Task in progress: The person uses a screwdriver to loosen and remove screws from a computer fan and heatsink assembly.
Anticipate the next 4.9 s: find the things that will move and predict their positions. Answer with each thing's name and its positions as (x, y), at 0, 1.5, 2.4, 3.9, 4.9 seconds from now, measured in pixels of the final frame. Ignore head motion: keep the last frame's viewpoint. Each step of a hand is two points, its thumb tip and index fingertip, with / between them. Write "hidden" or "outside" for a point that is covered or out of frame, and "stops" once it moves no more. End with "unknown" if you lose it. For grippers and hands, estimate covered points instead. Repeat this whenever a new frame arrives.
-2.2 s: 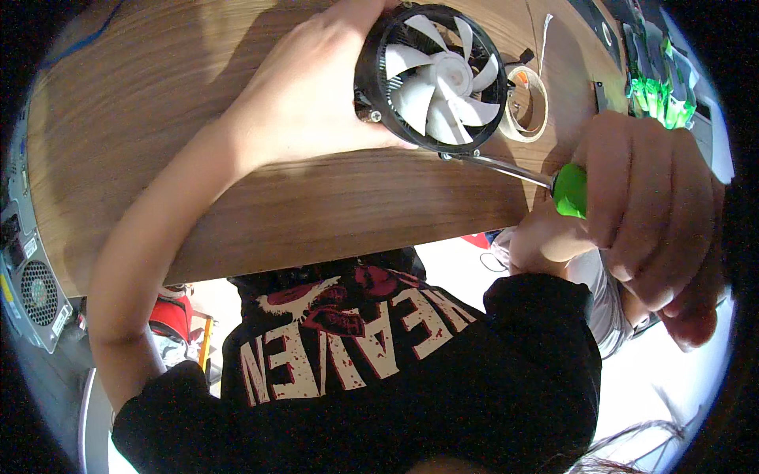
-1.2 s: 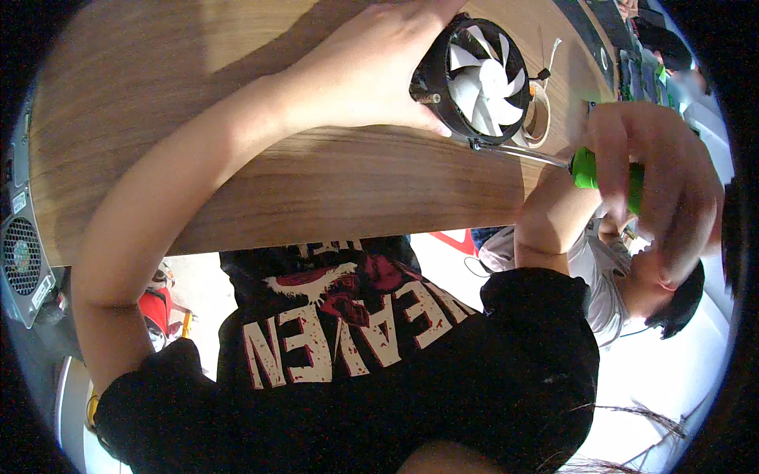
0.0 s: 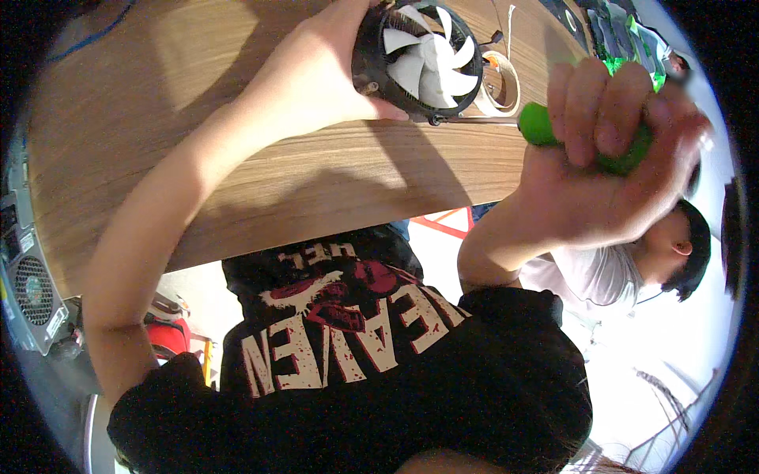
CPU cooler with white fan blades and black frame: (420, 59) (426, 64) (401, 83) (391, 86) (393, 79)
green-handled screwdriver: (541, 124) (541, 144) (482, 139) (542, 125) (551, 133)
left hand: (406, 111)/outside (435, 146)/(458, 32) (404, 164)/(438, 44) (400, 187)/(423, 48) (381, 164)/(440, 40)
right hand: (713, 148)/(663, 126) (571, 125)/(557, 133) (462, 148)/(439, 80) (626, 177)/(579, 122) (618, 163)/(578, 135)

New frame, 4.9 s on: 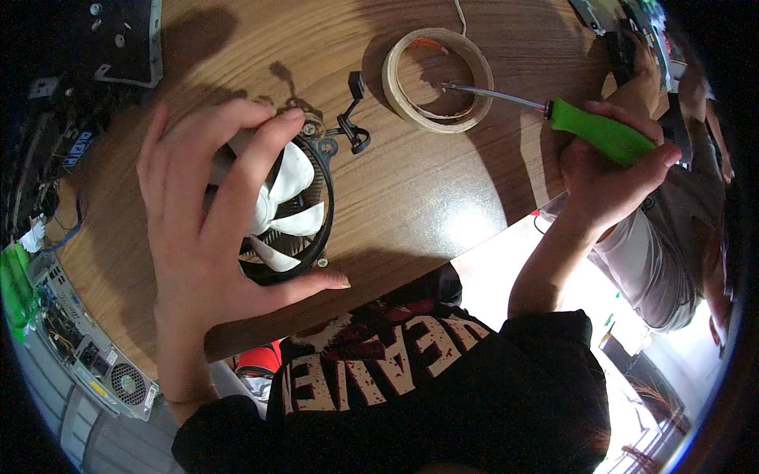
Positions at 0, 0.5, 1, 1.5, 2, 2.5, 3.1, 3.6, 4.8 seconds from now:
CPU cooler with white fan blades and black frame: (268, 207) (272, 203) (280, 189) (283, 186) (285, 188) (281, 194) (261, 207) stops
green-handled screwdriver: (565, 115) (575, 110) (561, 94) hidden hidden hidden hidden hidden hidden
small silver screw: (445, 89) (445, 89) (445, 89) (445, 89) (444, 77) (337, 134) (320, 146) hidden hidden
left hand: (314, 275)/(286, 123) (303, 266)/(293, 121) (329, 245)/(307, 114) (339, 240)/(307, 117) (327, 238)/(301, 120) (316, 247)/(299, 121) (321, 276)/(279, 128) (322, 277)/(284, 127) (316, 272)/(281, 126)
right hand: (669, 152)/(607, 105) (679, 146)/(620, 94) (634, 140)/(624, 121) (501, 90)/(500, 79) (454, 85)/(453, 69) (350, 139)/(350, 118) (332, 156)/(336, 130) (327, 149)/(342, 131) (354, 166)/(336, 143)

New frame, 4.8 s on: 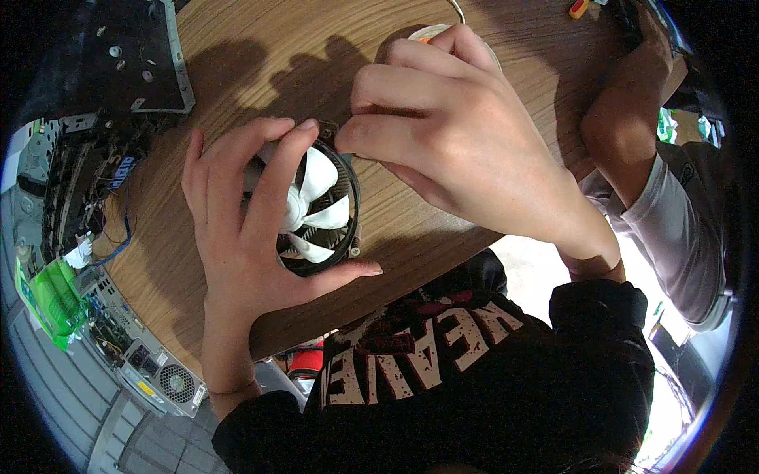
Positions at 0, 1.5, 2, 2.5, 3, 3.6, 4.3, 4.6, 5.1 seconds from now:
right hand: (383, 161)/(361, 141) (397, 156)/(370, 147) (372, 134)/(356, 124) (365, 142)/(358, 130) (363, 152)/(353, 142) (388, 180)/(357, 147) (375, 189)/(351, 153) (376, 176)/(360, 151) (368, 157)/(364, 146)

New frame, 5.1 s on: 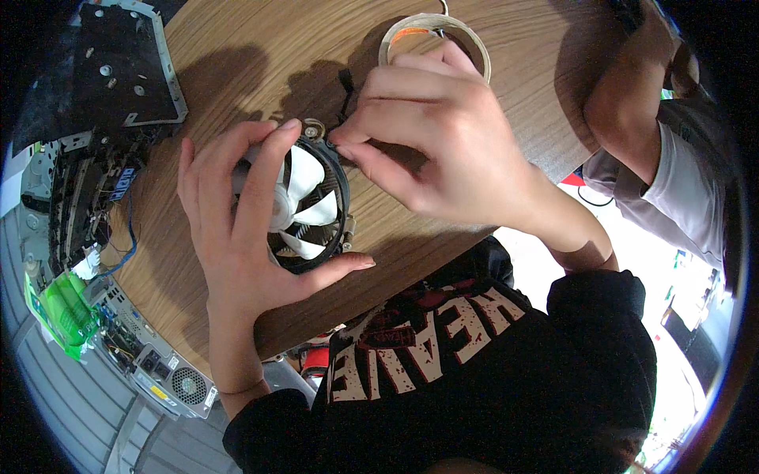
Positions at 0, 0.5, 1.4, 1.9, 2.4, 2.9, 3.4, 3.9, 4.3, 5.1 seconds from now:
left hand: (360, 256)/(293, 129) (359, 252)/(292, 127) (362, 257)/(294, 125) (360, 254)/(293, 127) (357, 250)/(294, 125) (355, 247)/(297, 126) (354, 244)/(298, 126) (355, 245)/(299, 127) (355, 245)/(298, 126) (353, 239)/(296, 122)
right hand: (357, 150)/(352, 139) (350, 142)/(353, 128) (350, 138)/(351, 125) (348, 141)/(344, 129) (374, 167)/(358, 161) (380, 143)/(344, 125) (384, 147)/(345, 136) (385, 156)/(344, 140) (388, 161)/(350, 143) (440, 132)/(396, 107)

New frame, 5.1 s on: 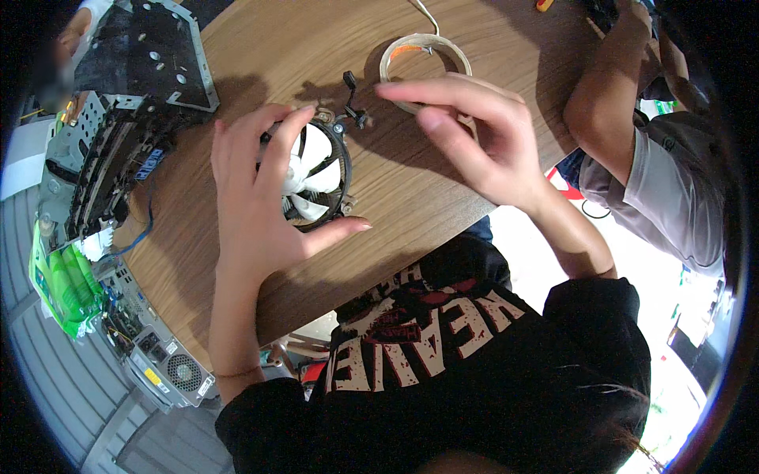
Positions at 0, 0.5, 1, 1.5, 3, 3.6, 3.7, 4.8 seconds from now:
left hand: (354, 221)/(313, 112) (356, 222)/(306, 113) (354, 214)/(306, 115) (365, 204)/(317, 110) (392, 182)/(331, 99) (376, 185)/(319, 104) (367, 186)/(317, 106) (359, 200)/(313, 114)
right hand: (425, 122)/(389, 101) (494, 126)/(484, 110) (492, 131)/(485, 117) (492, 129)/(495, 102) (520, 109)/(524, 86) (449, 133)/(448, 91) (455, 130)/(457, 96) outside

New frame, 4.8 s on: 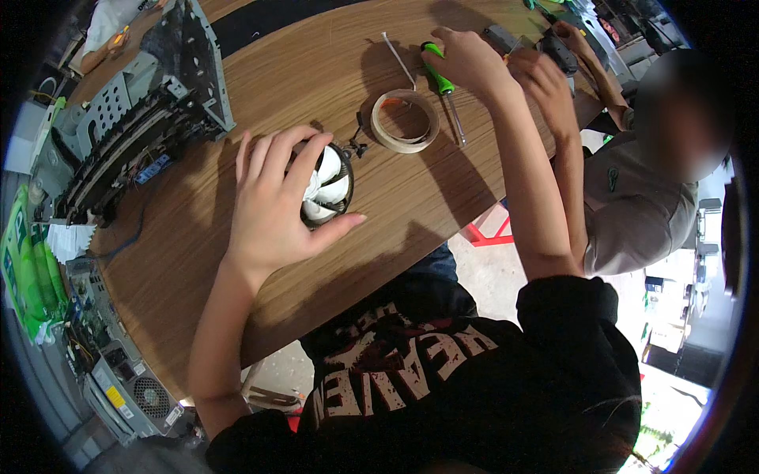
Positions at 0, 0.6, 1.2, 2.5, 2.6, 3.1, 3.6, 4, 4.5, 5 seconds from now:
green-handled screwdriver: (442, 83) (504, 59) (383, 80) (315, 82) (302, 77) (439, 108) (395, 87) (410, 83) (390, 77) (376, 89)
right hand: (424, 54)/(435, 35) outside (411, 4)/outside (282, 100)/(269, 38) (265, 149)/(237, 85) (448, 96)/(377, 30) outside outside outside (463, 104)/(412, 88)

